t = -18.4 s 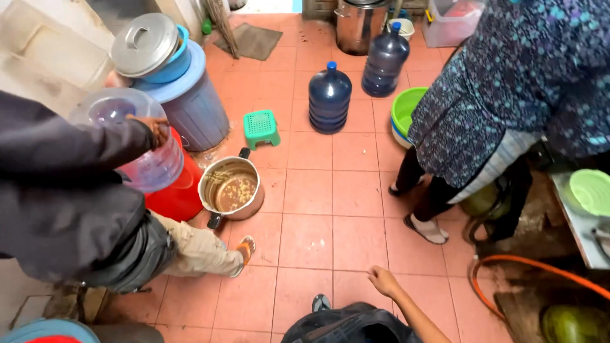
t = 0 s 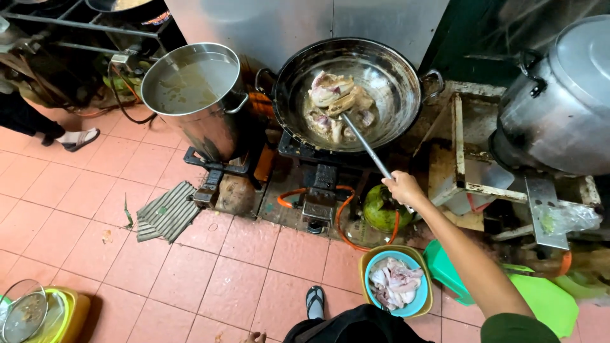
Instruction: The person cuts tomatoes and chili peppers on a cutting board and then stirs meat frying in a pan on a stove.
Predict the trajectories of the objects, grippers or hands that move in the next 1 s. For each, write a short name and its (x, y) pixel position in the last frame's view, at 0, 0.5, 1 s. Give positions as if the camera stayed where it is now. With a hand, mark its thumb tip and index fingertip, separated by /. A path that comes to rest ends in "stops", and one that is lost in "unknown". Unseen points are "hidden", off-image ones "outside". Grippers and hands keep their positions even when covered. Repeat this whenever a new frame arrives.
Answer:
long-handled metal spatula: (367, 148) (344, 166) (371, 168)
browned chicken pieces: (337, 103) (317, 133) (337, 128)
right hand: (382, 180)/(390, 188) (378, 200)/(385, 197) (422, 208)/(419, 196)

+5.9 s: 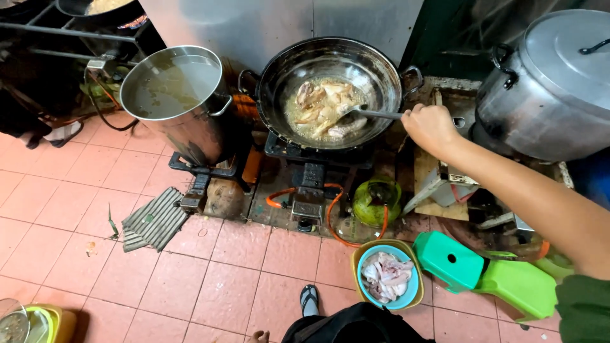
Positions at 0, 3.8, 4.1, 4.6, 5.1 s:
long-handled metal spatula: (379, 114) (309, 119) (294, 135) (313, 152) (360, 120)
browned chicken pieces: (323, 107) (290, 128) (279, 134) (298, 136) (307, 106)
right hand: (416, 122)/(413, 116) (338, 142)/(331, 129) (327, 161)/(319, 148) (350, 181)/(342, 168) (377, 154)/(376, 133)

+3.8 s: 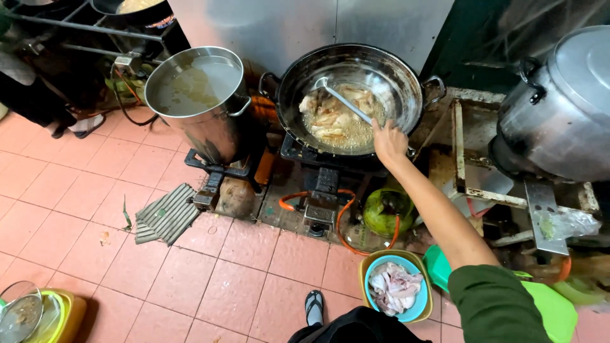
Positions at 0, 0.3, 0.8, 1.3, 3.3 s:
long-handled metal spatula: (354, 108) (336, 124) (354, 142) (406, 111) (501, 155)
browned chicken pieces: (336, 114) (324, 120) (344, 122) (356, 92) (359, 121)
right hand: (382, 132)/(375, 119) (368, 152)/(360, 138) (390, 172)/(383, 159) (422, 147)/(422, 125) (505, 271)/(478, 248)

